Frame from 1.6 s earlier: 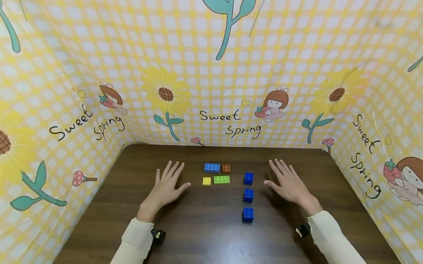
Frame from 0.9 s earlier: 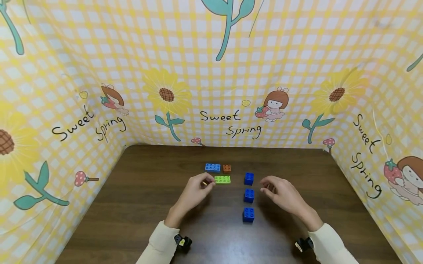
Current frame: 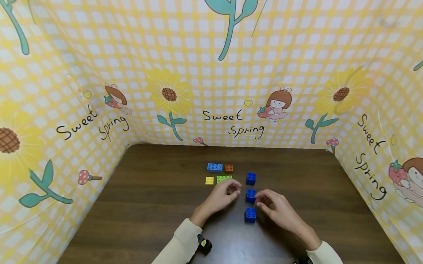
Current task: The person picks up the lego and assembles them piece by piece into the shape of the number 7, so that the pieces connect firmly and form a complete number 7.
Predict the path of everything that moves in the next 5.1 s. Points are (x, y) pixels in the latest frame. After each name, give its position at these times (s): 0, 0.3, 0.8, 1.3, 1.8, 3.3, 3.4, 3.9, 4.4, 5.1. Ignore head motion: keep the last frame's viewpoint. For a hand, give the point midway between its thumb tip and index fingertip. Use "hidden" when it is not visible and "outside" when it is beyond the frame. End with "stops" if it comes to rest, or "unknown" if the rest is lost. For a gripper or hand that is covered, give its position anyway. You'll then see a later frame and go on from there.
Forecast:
dark blue square brick: (251, 196) (251, 196) (251, 195) (248, 195) (242, 197) (230, 209) stops
dark blue square brick: (250, 215) (250, 215) (250, 214) (250, 214) (250, 214) (247, 202) (245, 201) (238, 196) (234, 198) (232, 203)
left hand: (233, 188) (239, 189) (244, 192) (243, 193) (238, 197) (225, 208) stops
right hand: (248, 200) (245, 202) (241, 212) (241, 213) (240, 213) (237, 200) (236, 199) (228, 196) (224, 198) (223, 202)

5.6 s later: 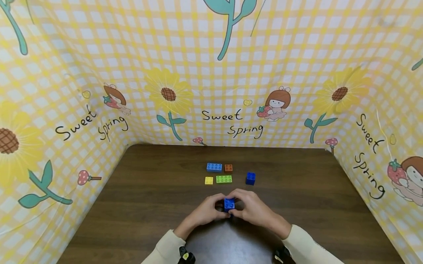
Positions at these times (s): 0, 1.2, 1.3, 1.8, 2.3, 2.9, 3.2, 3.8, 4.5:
dark blue square brick: hidden hidden hidden hidden hidden (230, 211) (232, 208) (235, 203) (235, 203)
dark blue square brick: (229, 205) (229, 204) (230, 204) (230, 204) (229, 204) (230, 202) (232, 200) (235, 195) (235, 193)
left hand: (225, 208) (225, 208) (225, 208) (223, 208) (224, 202) (223, 201) (225, 198) (229, 192) (231, 191)
right hand: (220, 204) (220, 203) (220, 203) (220, 204) (222, 203) (228, 197) (243, 177) stops

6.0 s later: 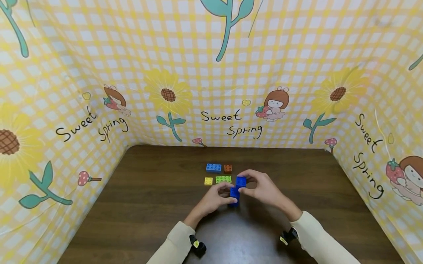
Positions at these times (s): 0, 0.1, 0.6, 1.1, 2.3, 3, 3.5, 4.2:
left hand: (229, 192) (230, 191) (229, 193) (229, 193) (229, 193) (229, 192) (229, 193) (219, 176)

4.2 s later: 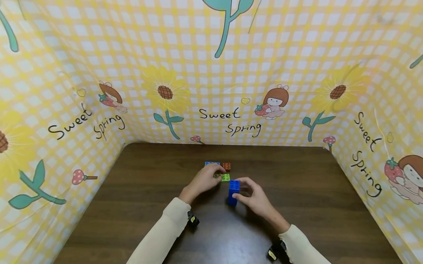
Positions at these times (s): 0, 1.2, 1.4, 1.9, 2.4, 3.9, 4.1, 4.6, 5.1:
dark blue square brick: (233, 202) (232, 201) (232, 201) (232, 200) (232, 200) (231, 201) (231, 200) (240, 196) (255, 188)
dark blue square brick: (233, 195) (232, 194) (232, 194) (232, 194) (232, 195) (231, 195) (231, 195) (240, 191) (256, 183)
dark blue square brick: (234, 187) (234, 186) (233, 186) (232, 185) (233, 189) (233, 190) (233, 190) (241, 185) (258, 177)
lime green rectangular plate: (224, 177) (223, 176) (221, 174) (222, 174) (227, 181) (229, 182) (229, 182) (238, 177) (256, 169)
left hand: (218, 174) (218, 177) (218, 174) (219, 176) (224, 183) (225, 185) (225, 184) (213, 166) (202, 165)
right hand: (226, 187) (226, 187) (226, 187) (225, 186) (224, 186) (224, 186) (224, 186) (234, 181) (251, 174)

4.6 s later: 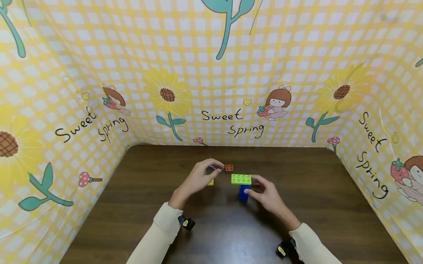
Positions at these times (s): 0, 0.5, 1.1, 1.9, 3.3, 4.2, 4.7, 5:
dark blue square brick: (243, 199) (259, 190) stops
dark blue square brick: (243, 193) (259, 185) (263, 184) stops
dark blue square brick: (245, 187) (261, 179) (265, 178) stops
lime green rectangular plate: (241, 179) (259, 171) stops
light blue rectangular brick: (212, 168) (216, 168) (213, 168) (206, 172) (205, 174) (209, 173) (215, 173) (219, 172)
small yellow square plate: (211, 183) (211, 183) (211, 183) (211, 183) (208, 189) (211, 190) (217, 180) (219, 180)
left hand: (215, 169) (205, 167) (207, 171) (198, 170) (195, 170) (198, 170) (203, 171) (206, 170)
right hand: (238, 183) (254, 175) (263, 167) (219, 188) (201, 191) (203, 189) (210, 179) (213, 178)

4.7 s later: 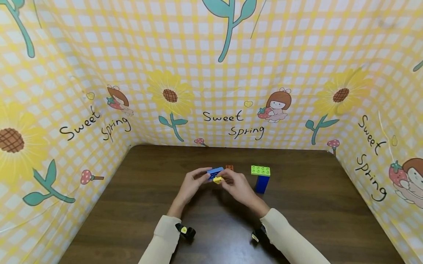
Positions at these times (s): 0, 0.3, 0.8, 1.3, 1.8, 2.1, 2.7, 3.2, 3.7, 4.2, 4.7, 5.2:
light blue rectangular brick: (215, 173) (219, 171) (221, 170) (226, 167) stops
small yellow square plate: (217, 180) (220, 179) (222, 177) (224, 174) (223, 174) (222, 172) (222, 173) (223, 174) (223, 175) (225, 174) hidden hidden
left hand: (204, 171) (206, 170) (208, 170) (214, 170) (216, 170) (216, 169) (215, 170) (216, 171) (215, 171) (218, 166) (222, 168) (223, 167)
right hand: (211, 179) (213, 178) (217, 176) (219, 173) (221, 173) (222, 171) (218, 169) (220, 171) (219, 171) (221, 171) (222, 172) (237, 167)

